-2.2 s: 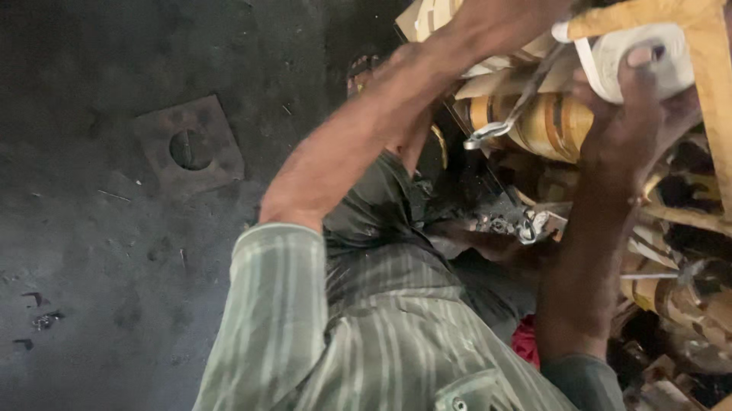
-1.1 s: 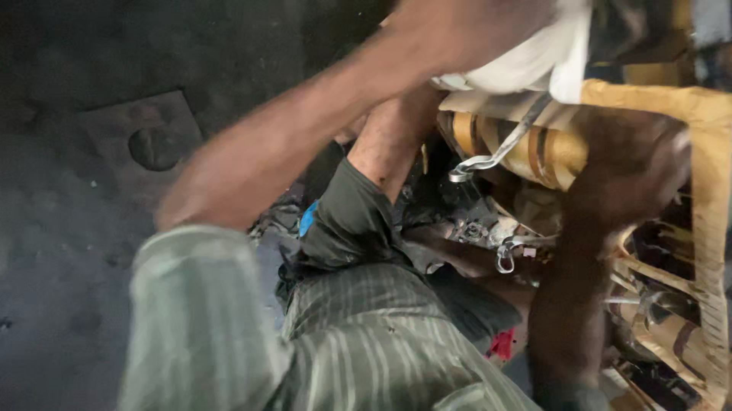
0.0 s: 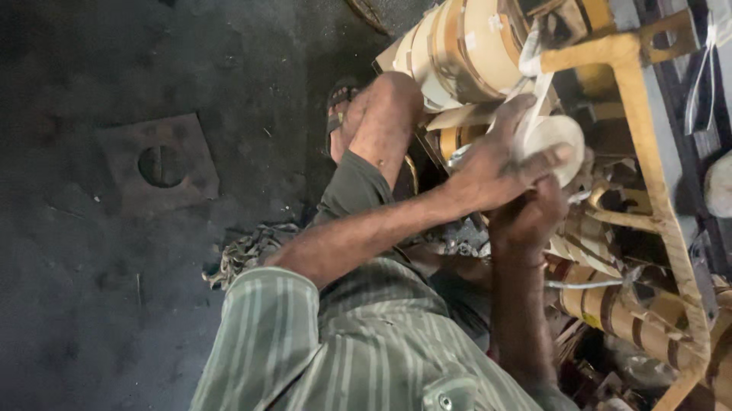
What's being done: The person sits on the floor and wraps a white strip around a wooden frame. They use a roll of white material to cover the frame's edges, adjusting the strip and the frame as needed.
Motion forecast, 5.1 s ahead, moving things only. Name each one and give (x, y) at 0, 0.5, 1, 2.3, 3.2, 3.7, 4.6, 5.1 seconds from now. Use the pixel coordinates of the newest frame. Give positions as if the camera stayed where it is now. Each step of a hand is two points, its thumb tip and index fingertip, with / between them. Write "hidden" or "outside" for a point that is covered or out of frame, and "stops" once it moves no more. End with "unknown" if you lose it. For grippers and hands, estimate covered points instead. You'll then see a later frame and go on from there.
roll of white cloth tape: (551, 151) (498, 54) (612, 18) (572, 27) (570, 122) (532, 23) (605, 82) (493, 99)
left hand: (559, 153)/(528, 96) (527, 10)/(516, 17) outside outside (572, 116)/(564, 71) outside/(553, 0) (615, 117)/(566, 74) (514, 75)/(528, 49)
right hand: (522, 160)/(512, 153) (636, 105)/(605, 87) (559, 59)/(572, 42) (628, 17)/(602, 5) (610, 107)/(584, 94) (675, 33)/(642, 36) (601, 120)/(607, 93) (641, 116)/(612, 115)

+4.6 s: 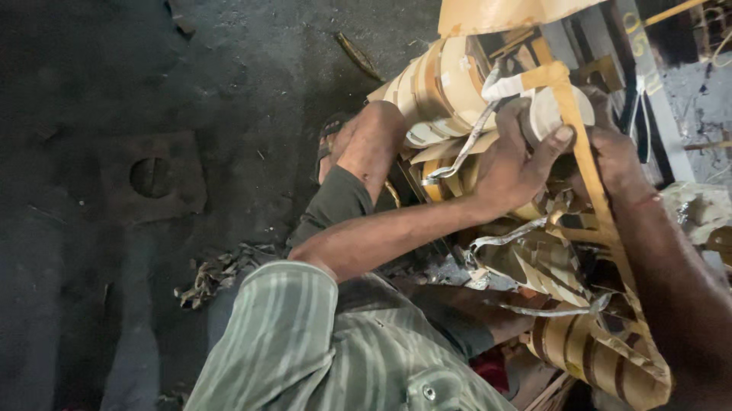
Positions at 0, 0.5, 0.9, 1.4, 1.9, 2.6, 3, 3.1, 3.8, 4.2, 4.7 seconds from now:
roll of white cloth tape: (558, 116) (461, 117) (533, 52) (576, 83) (547, 126) (532, 54) (589, 56) (580, 95) (567, 86) (550, 110) (474, 94)
left hand: (563, 137)/(523, 104) (477, 96)/(489, 78) (567, 15)/(560, 14) (516, 89)/(488, 81) (547, 123)/(530, 99) (571, 2)/(557, 20) outside (537, 50)/(506, 53) (561, 114)/(544, 97) (550, 116)/(537, 109) (501, 79)/(485, 67)
right hand: (560, 153)/(564, 131) (590, 146)/(567, 145) (566, 70)/(574, 39) (573, 94)/(585, 55) (559, 156)/(568, 130) (588, 75)/(591, 66) (579, 73)/(592, 22) (580, 101)/(591, 60) (578, 96)/(580, 60) (562, 143)/(559, 110) (575, 137)/(528, 132)

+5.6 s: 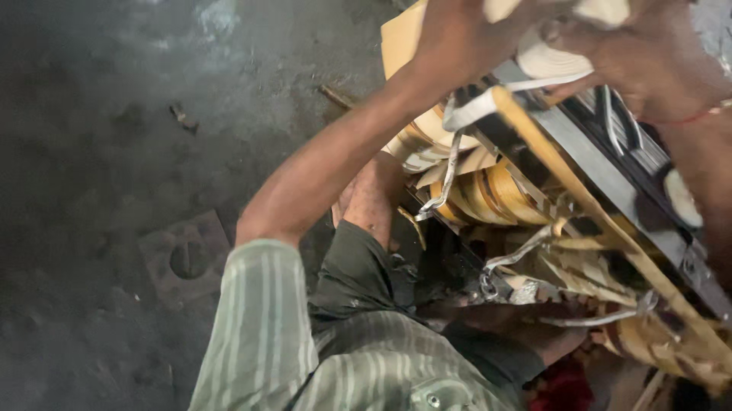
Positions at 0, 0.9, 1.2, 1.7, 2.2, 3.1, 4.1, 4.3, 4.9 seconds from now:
roll of white cloth tape: (557, 48) (460, 191) (496, 146) (527, 90) (444, 21) (604, 171) (309, 189) (302, 181) (303, 190)
left hand: (552, 15)/outside (467, 115)/(488, 113) (522, 83)/(523, 81) (522, 95)/(537, 66) (449, 31)/(443, 12) (486, 88)/(512, 66) (501, 129)/(507, 81) (471, 125)/(471, 97) (447, 121)/(451, 99)
right hand: (551, 38)/(557, 7) (449, 195)/(473, 179) (487, 145)/(483, 142) (483, 119)/(494, 106) (461, 165)/(462, 156) (551, 198)/(572, 165) (353, 191)/(312, 159) (346, 187)/(308, 143) (337, 198)/(309, 159)

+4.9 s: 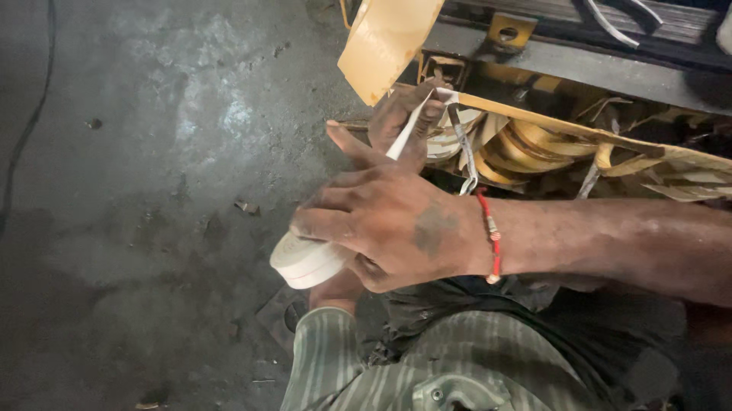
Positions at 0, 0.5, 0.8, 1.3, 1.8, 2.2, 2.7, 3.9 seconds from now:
roll of white cloth tape: (312, 253) (441, 267) (622, 210) (579, 270) (649, 26) (542, 99) (504, 113) hidden
left hand: (432, 113)/(427, 91) (443, 117)/(434, 93) (428, 88)/(424, 55) (455, 102)/(474, 86) (465, 103)/(479, 76) (468, 125)/(470, 98) (515, 145)/(468, 111) (488, 150)/(478, 110)
right hand: (346, 244)/(303, 228) (471, 277)/(431, 253) (614, 196)/(599, 177) (591, 278)/(578, 255) (595, 80)/(592, 51) (545, 124)/(543, 88) (522, 141)/(507, 124) (480, 102)/(476, 93)

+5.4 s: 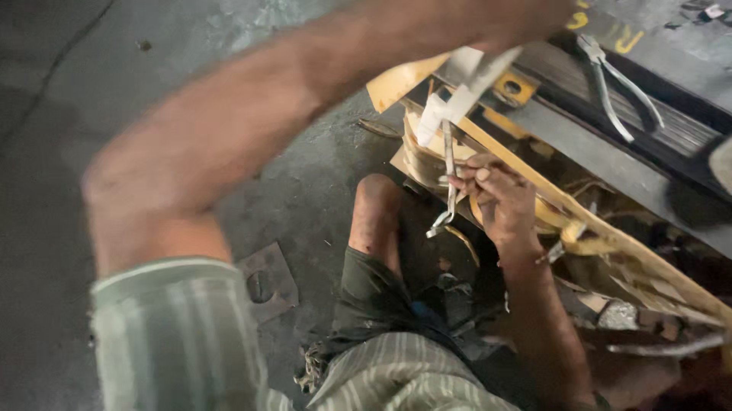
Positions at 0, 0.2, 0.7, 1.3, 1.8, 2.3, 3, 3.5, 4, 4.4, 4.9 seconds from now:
roll of white cloth tape: hidden (484, 110) (486, 124) (450, 225) (422, 243) (439, 219) (459, 192) (470, 156) (484, 115) (463, 200) (473, 164)
right hand: (482, 175)/(473, 164) (490, 165)/(477, 149) (475, 141)/(481, 117) (458, 232)/(461, 203) (437, 247)/(418, 214) (498, 169)/(471, 147) (473, 198)/(472, 178) (457, 243)/(440, 197) (509, 141)/(506, 111) (474, 207)/(475, 183) (464, 248)/(446, 195)

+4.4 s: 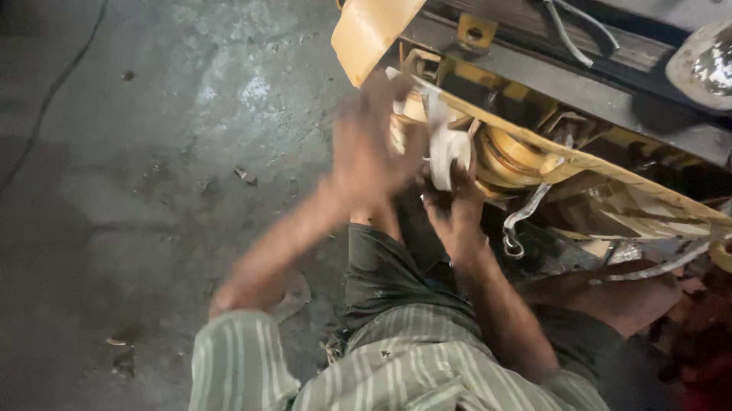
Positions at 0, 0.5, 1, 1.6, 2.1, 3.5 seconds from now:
roll of white cloth tape: (451, 158) (454, 121) (458, 84) (443, 200) (480, 73) (476, 89)
left hand: (448, 112)/(423, 60) (424, 167)/(437, 99) (484, 87)/(488, 65) (453, 216)/(442, 159) (522, 39)/(527, 33) (528, 51)/(523, 45)
right hand: (461, 161)/(459, 139) (456, 196)/(433, 152) (485, 99)/(479, 78) (446, 219)/(431, 189) (498, 144)/(482, 117) (508, 140)/(479, 107)

